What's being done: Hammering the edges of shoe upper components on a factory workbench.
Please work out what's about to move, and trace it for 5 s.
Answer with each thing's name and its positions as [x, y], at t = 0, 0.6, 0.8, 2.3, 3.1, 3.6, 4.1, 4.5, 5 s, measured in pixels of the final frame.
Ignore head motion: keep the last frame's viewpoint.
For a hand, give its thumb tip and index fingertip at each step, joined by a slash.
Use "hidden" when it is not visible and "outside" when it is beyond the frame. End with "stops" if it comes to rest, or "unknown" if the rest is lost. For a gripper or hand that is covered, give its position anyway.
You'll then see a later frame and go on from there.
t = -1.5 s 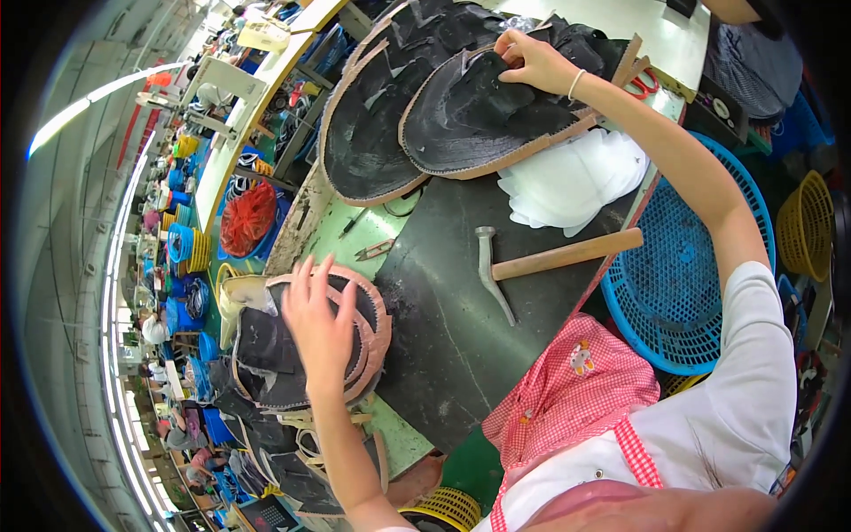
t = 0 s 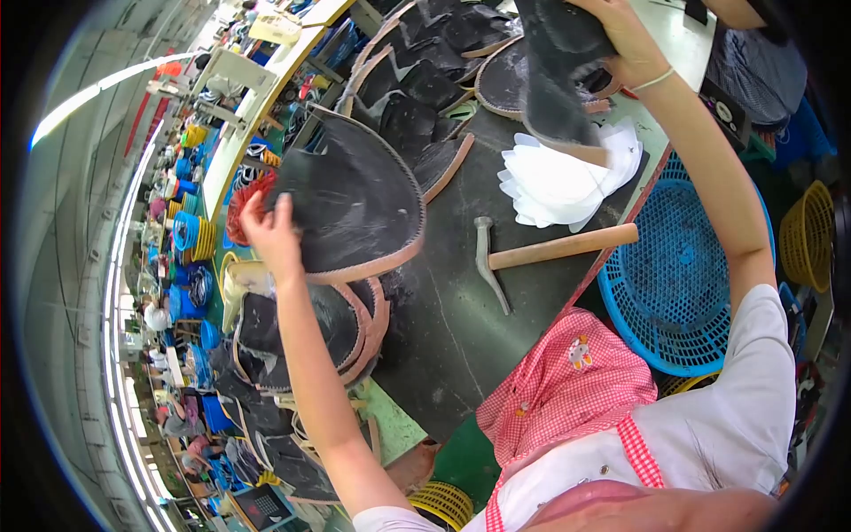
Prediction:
hammer with wooden handle: [512, 259] [512, 259] [512, 259] [534, 329] [523, 329] [514, 304] [509, 320] [518, 321] [511, 327]
black shoe upper with tan trim: [565, 69] [581, 354] [541, 383] [509, 372] [507, 374] [510, 371] [518, 372] stops
black shoe upper with tan trim: [351, 202] [386, 225] stops
left hand: [289, 199]/[263, 198] [549, 361]/[548, 343] [534, 365]/[533, 342] [483, 327]/[483, 316] [480, 332]/[480, 324] [488, 337]/[483, 333] stops
right hand: outside [560, 331]/[553, 307] [541, 344]/[547, 325] [538, 349]/[525, 328] [531, 334]/[517, 318] [518, 329]/[504, 312] [514, 329]/[505, 311] [524, 330]/[516, 314] [528, 326]/[507, 312]

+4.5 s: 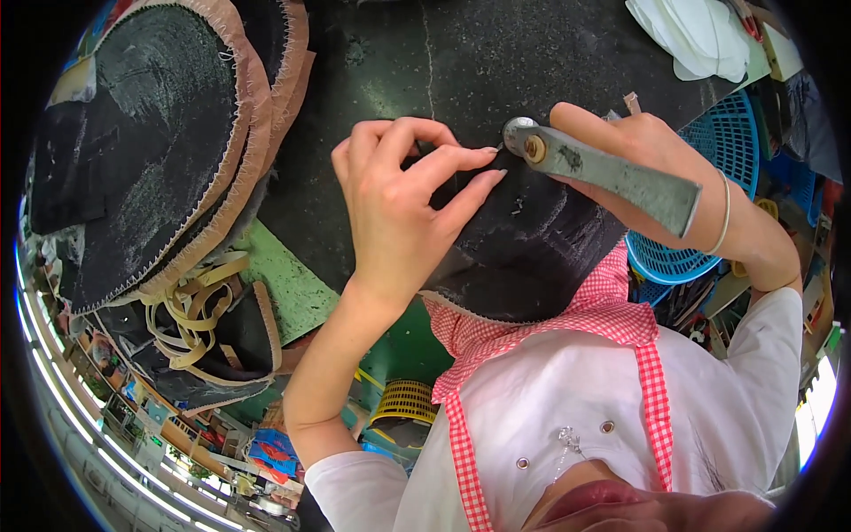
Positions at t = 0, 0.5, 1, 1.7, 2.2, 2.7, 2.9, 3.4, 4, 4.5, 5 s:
hammer with wooden handle: [558, 156] [551, 165] [569, 153] [577, 136] [533, 135] [517, 208] [547, 165] [620, 179] [613, 167] [582, 201] [660, 121]
black shoe upper with tan trim: [525, 242] [528, 245] [537, 246] [535, 244] [533, 250] [524, 268] [527, 255] [505, 226] [516, 235] [496, 236] [508, 231]
left hand: [476, 175]/[478, 154] [483, 171]/[481, 156] [486, 181]/[485, 168] [484, 194]/[483, 185] [471, 203]/[468, 183] [464, 213]/[469, 202] [454, 200]/[452, 185] [512, 134]/[527, 119] [513, 163]/[524, 160] [499, 154]/[511, 140] [488, 162]/[521, 146]
right hand: [566, 175]/[566, 146] [580, 173]/[565, 138] [560, 173]/[568, 137] [559, 184]/[554, 140] [564, 177]/[549, 139] [556, 204]/[546, 176] [567, 210]/[548, 176] [614, 210]/[627, 181] [613, 195]/[618, 163] [594, 212]/[598, 179] [628, 170]/[622, 133]

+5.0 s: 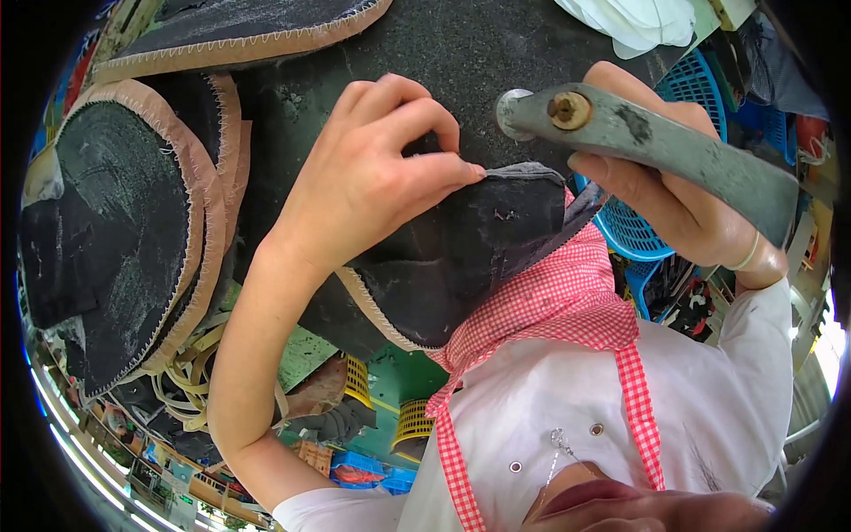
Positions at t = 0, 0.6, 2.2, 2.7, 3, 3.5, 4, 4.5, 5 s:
hammer with wooden handle: [598, 120] [548, 149] [518, 170] [517, 132] [505, 159] [503, 209] [486, 124] [499, 19] [530, 36]
black shoe upper with tan trim: [472, 253] [476, 256] [491, 251] [494, 243] [495, 246] [495, 263] [469, 224] [123, 224] [108, 221]
left hand: [441, 187]/[470, 166] [438, 187]/[447, 177] [447, 208]/[441, 188] [447, 204]/[444, 190] [447, 205]/[442, 197] [459, 210]/[447, 206] [455, 208]/[430, 161] [62, 290]/[49, 290] unknown
right hand: [577, 174]/[564, 137] [539, 203]/[539, 163] [515, 199]/[522, 174] [511, 181]/[513, 147] [521, 188]/[507, 152] [534, 196]/[523, 172] [486, 151]/[486, 121] [460, 29]/outside outside

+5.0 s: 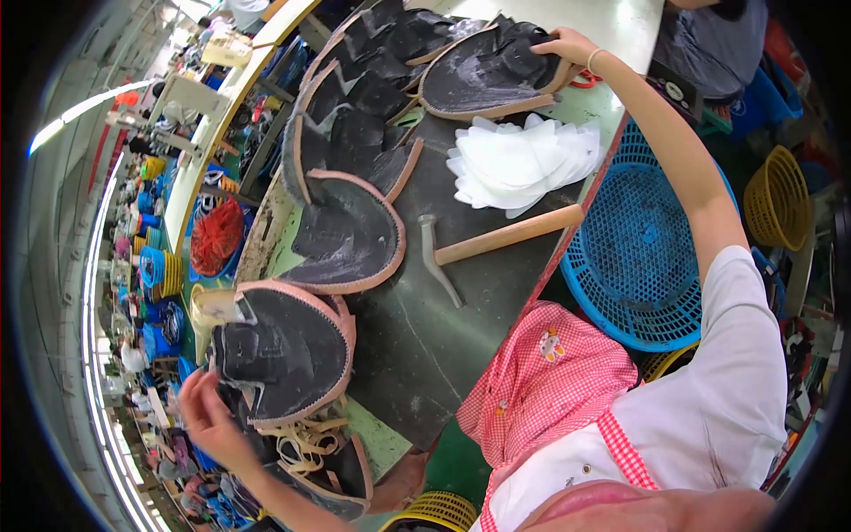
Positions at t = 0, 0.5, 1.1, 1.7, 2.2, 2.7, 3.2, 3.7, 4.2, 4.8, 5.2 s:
hammer with wooden handle: [455, 251] [455, 251] [455, 251] [455, 251] [456, 245] [495, 335] [488, 351] [518, 327] [515, 323] [486, 281] [486, 316]
stack of black shoe uppers: [489, 72] [466, 38] [398, 198] [378, 134] [383, 148] hidden hidden hidden hidden hidden hidden
black shoe upper with tan trim: hidden hidden hidden [364, 248] [520, 372] [516, 367] [496, 375] [496, 362] stops
left hand: [221, 383]/[210, 365] [320, 337]/[292, 308] [336, 198]/[324, 166] [318, 262]/[290, 267] [457, 368]/[439, 346] [467, 354]/[461, 341] [454, 318]/[452, 297] [466, 310]/[465, 297] [461, 310]/[462, 298] [464, 320]/[461, 314] [459, 324]/[458, 314]
right hand: [534, 53]/[551, 42] outside [425, 158]/[401, 114] [408, 120]/[403, 96] [462, 262]/[454, 238] [513, 333]/[507, 319] [515, 354]/[500, 340] [527, 339]/[522, 324] [522, 340]/[515, 323] [499, 311]/[490, 299] [501, 322]/[497, 307]

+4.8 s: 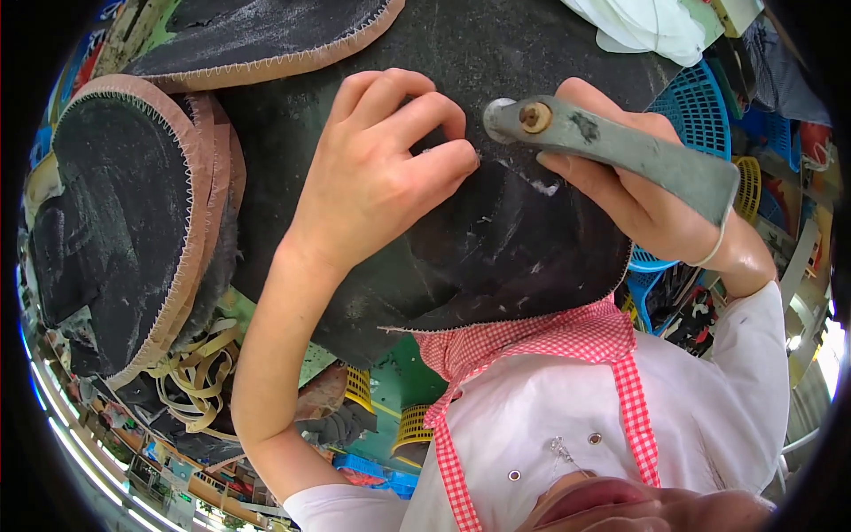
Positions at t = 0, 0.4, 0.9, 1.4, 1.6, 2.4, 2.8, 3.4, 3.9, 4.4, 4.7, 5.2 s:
hammer with wooden handle: [565, 126] [528, 186] [530, 146] [523, 133] [520, 157] [509, 172] [514, 161] [510, 128] [517, 145] [500, 210] [493, 241] [475, 174]
black shoe upper with tan trim: [512, 246] [512, 256] [516, 250] [518, 250] [524, 252] [527, 255] [526, 256] [533, 254] [531, 257] [521, 270] [513, 280] [514, 264]
left hand: [449, 172]/[457, 162] [438, 177]/[448, 162] [452, 185]/[453, 176] [449, 189]/[449, 171] [451, 187]/[452, 174] [460, 193]/[457, 189] [444, 201]/[437, 172] [459, 203]/[455, 196] [455, 214]/[453, 206] [445, 224]/[443, 210] [439, 231]/[438, 221] [423, 233]/[417, 222]
right hand: [550, 182]/[545, 157] [538, 198]/[539, 171] [534, 168]/[534, 145] [535, 173]/[525, 143] [523, 177]/[519, 152] [530, 186]/[521, 147] [540, 183]/[522, 157] [519, 180]/[517, 144] [528, 183]/[523, 151] [524, 215]/[520, 184] [531, 218]/[516, 193] [509, 201]/[508, 168]

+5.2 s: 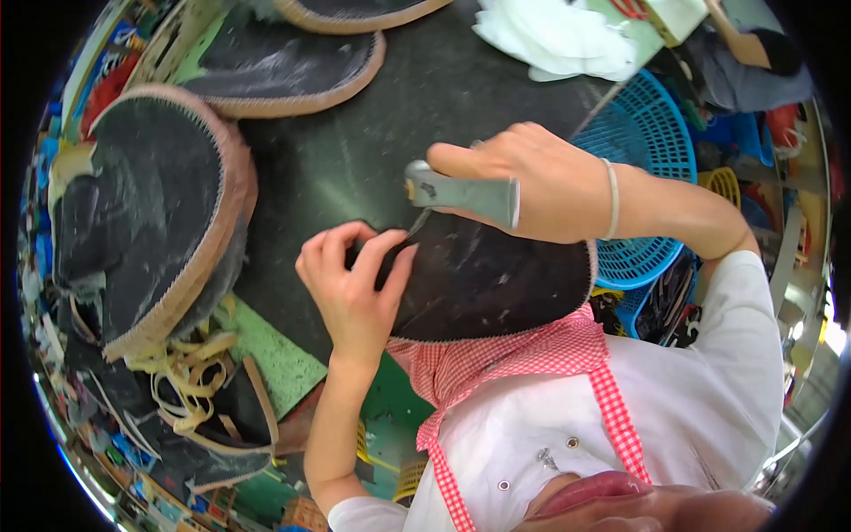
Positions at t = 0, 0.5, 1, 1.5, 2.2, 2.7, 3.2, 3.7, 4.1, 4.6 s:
hammer with wooden handle: [441, 192] [495, 184] [517, 220] [495, 192] [479, 188] [463, 169] [470, 191] [463, 204] [457, 199] [437, 175]
black shoe upper with tan trim: [485, 273] [447, 282] [458, 267] [461, 267] [465, 269] [466, 268] [469, 268] [469, 272] [474, 270] [478, 261]
left hand: [405, 251]/[398, 239] [419, 234]/[418, 211] [421, 213]/[432, 176] [424, 219]/[437, 204] [418, 227]/[423, 212] [419, 230]/[422, 219] [424, 233]/[416, 221] [423, 229]/[411, 219] [428, 230]/[420, 224] [454, 243]/[417, 223]
right hand: [472, 213]/[469, 186] [497, 232]/[500, 182] [532, 246]/[523, 209] [515, 205]/[497, 187] [504, 213]/[475, 185] [477, 203]/[473, 178] [482, 209]/[473, 186] [482, 211]/[476, 184] [478, 201]/[467, 174] [476, 197]/[453, 170]

